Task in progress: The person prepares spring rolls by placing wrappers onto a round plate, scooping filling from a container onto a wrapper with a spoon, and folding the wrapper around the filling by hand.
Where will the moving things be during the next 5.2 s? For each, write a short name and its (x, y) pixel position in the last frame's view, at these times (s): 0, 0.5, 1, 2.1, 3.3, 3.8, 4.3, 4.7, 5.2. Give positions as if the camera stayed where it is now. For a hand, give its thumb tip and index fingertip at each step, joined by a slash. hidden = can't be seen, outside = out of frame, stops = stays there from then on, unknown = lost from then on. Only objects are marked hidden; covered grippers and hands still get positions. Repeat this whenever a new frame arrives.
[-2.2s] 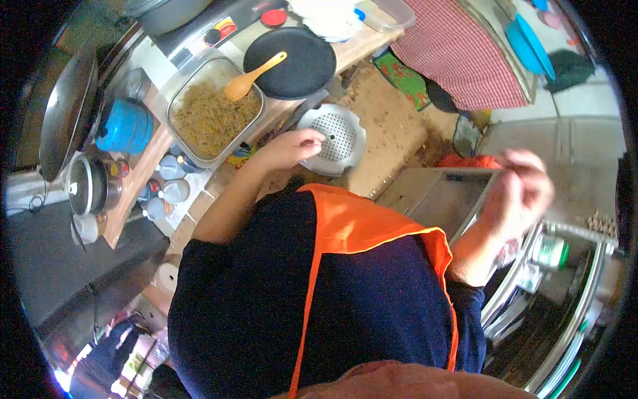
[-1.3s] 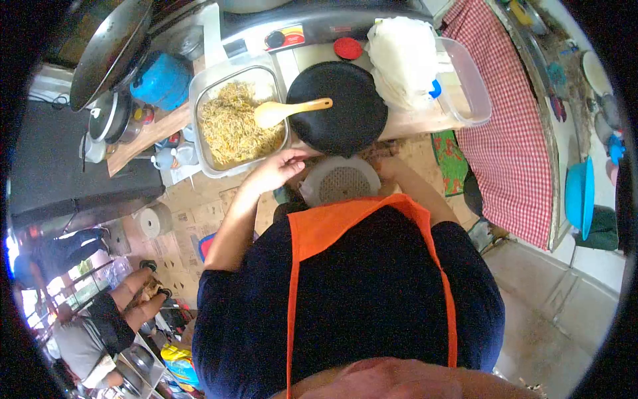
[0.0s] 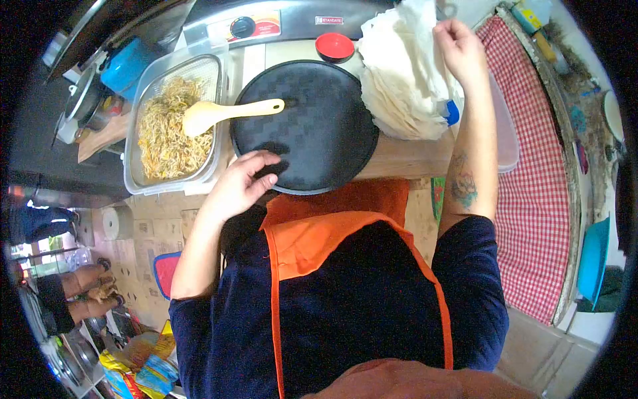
thin white spring roll wrapper: (419, 55) (322, 113) (312, 129) (296, 133) (300, 116) (300, 121) (300, 122) (301, 117) (299, 116)
left hand: (275, 177)/(277, 157) (265, 122)/(287, 107) (285, 128)/(285, 103) (255, 165)/(265, 145) (279, 153)/(270, 161) (258, 150)/(256, 145) (260, 149)/(263, 142) (277, 167)/(281, 157) (271, 166)/(274, 156)
right hand: (432, 28)/(434, 30) (326, 64)/(331, 65) (317, 130)/(310, 105) (318, 136)/(303, 118) (320, 156)/(318, 124) (323, 110)/(329, 102) (317, 107)/(325, 100) (307, 88)/(307, 81) (312, 113)/(310, 95)

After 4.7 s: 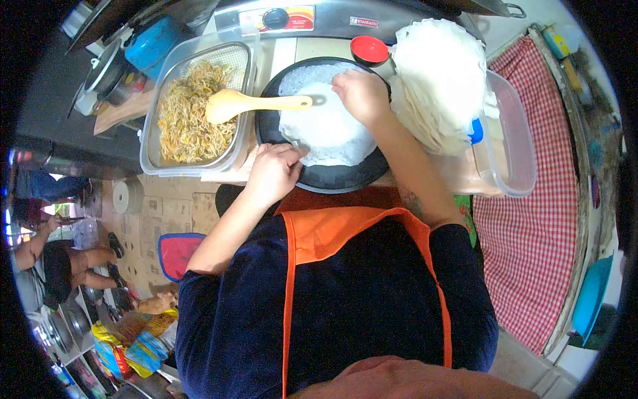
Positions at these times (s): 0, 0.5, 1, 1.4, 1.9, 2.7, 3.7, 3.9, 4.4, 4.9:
yellow serving spoon: (255, 104) (255, 104) (243, 91) (208, 68) (214, 76) (215, 95) (216, 119) (229, 112) (228, 88) (238, 64)
thin white spring roll wrapper: (327, 118) (325, 116) (310, 123) stops
left hand: (298, 165)/(303, 156) (291, 164)/(296, 154) (247, 180)/(244, 174) (206, 180)/(193, 168) (207, 177)/(195, 169) (206, 175)/(194, 167) (208, 176)/(195, 171) (207, 174)/(188, 175) (170, 174)/(151, 177) (192, 177)/(165, 169)
right hand: (336, 90)/(337, 82) (339, 115)/(339, 97) (260, 92)/(257, 87) (215, 63)/(213, 60) (221, 59)/(217, 62) (217, 84)/(213, 86) (217, 113)/(214, 112) (227, 108)/(226, 105) (223, 88)/(226, 88) (239, 58)/(239, 56)

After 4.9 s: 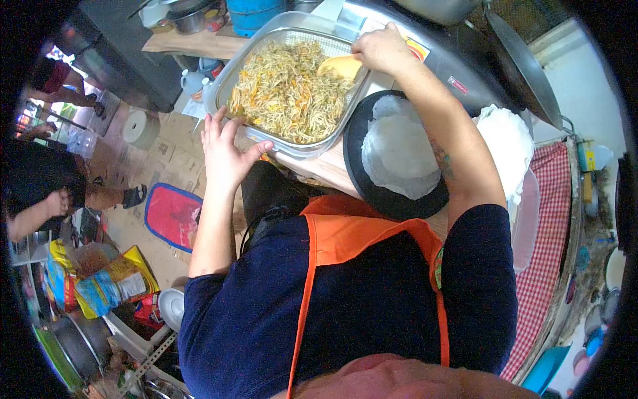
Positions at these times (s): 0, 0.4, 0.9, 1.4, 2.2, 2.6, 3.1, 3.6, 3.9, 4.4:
yellow serving spoon: (351, 64) (353, 67) (342, 64) (348, 68) (335, 62) (335, 69) (328, 67) (354, 34) (429, 51) (443, 132)
right hand: (363, 62)/(360, 59) (364, 63)/(361, 62) (356, 60)/(351, 59) (348, 62)/(350, 60) (336, 60)/(336, 59) (334, 67)/(335, 65) (325, 67)/(324, 68) (359, 31)/(359, 35) (438, 55)/(436, 57) (454, 138)/(452, 136)

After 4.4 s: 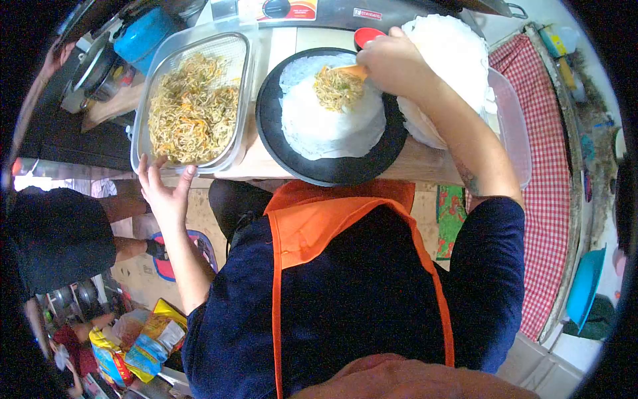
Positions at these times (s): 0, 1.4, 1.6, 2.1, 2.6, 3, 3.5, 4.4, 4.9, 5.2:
yellow serving spoon: (358, 71) (334, 84) (359, 93) (368, 106) (381, 97) (376, 77) (280, 16) (224, 61) (221, 52) (256, 22)
left hand: (193, 167)/(162, 157) (193, 171)/(168, 163) (190, 170)/(163, 160) (187, 171)/(159, 145) (162, 169)/(134, 150) (157, 163)/(131, 147) (152, 164)/(130, 149) (157, 169)/(134, 150) (157, 165)/(137, 145) (154, 162)/(132, 139)
right hand: (373, 71)/(371, 70) (356, 86)/(354, 81) (374, 86)/(375, 83) (385, 100)/(389, 98) (398, 94)/(398, 94) (389, 82)/(389, 80) (286, 11)/(286, 10) (223, 54)/(224, 49) (223, 51)/(218, 46) (263, 19)/(261, 14)

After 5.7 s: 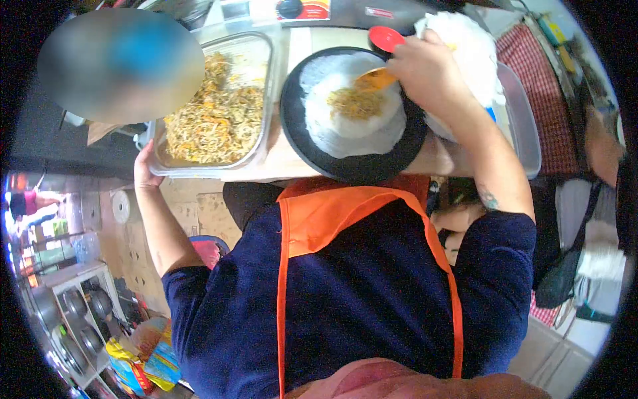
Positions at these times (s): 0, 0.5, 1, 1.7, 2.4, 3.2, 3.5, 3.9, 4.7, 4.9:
yellow serving spoon: (388, 74) (389, 71) (392, 79) (320, 17) (277, 54) stops
clear container with strainer of vegetable filling: (213, 102) (200, 111) (211, 80) (207, 80) (211, 76) stops
left hand: (146, 141)/(159, 133) (155, 168)/(164, 156) (218, 124)/(184, 124) (254, 151)/(222, 122) (291, 138)/(288, 129) (314, 96)/(310, 93) (316, 91)/(313, 75) (342, 93)/(346, 72) (326, 120)/(347, 105) (331, 126)/(348, 107)
right hand: (405, 72)/(403, 68) (415, 80)/(403, 70) (415, 85)/(408, 78) (327, 16)/(324, 13) (374, 41)/(367, 35) (390, 97)/(398, 75) (385, 95)/(390, 72) (359, 99)/(360, 78) (384, 132)/(376, 122) (379, 133)/(372, 122)

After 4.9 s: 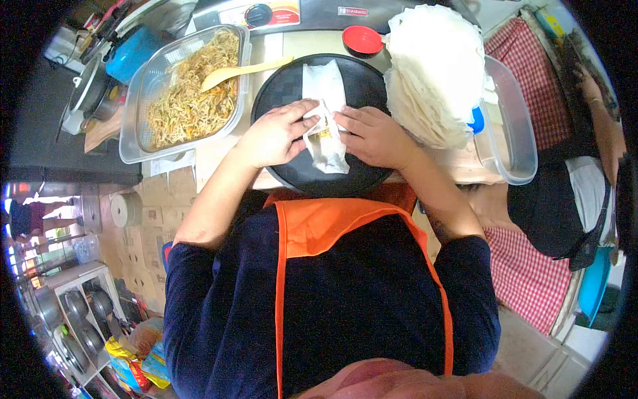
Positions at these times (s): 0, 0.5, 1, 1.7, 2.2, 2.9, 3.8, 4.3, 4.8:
thin white spring roll wrapper: (325, 119) (325, 98) (323, 99) (325, 100) (326, 100) (320, 99) stops
left hand: (299, 141)/(317, 121) (306, 98)/(307, 100) (310, 99)/(297, 85) (318, 132)/(319, 110) (319, 125)/(318, 107) (313, 114)/(311, 99) (299, 95)/(291, 95) (314, 112)/(308, 102) (312, 118)/(306, 110)
right hand: (351, 146)/(342, 135) (342, 102)/(342, 93) (333, 96)/(341, 102) (333, 105)/(347, 100) (347, 114)/(342, 106) (342, 103)/(332, 97) (340, 108)/(316, 105) (339, 106)/(317, 102) (333, 99)/(336, 96)

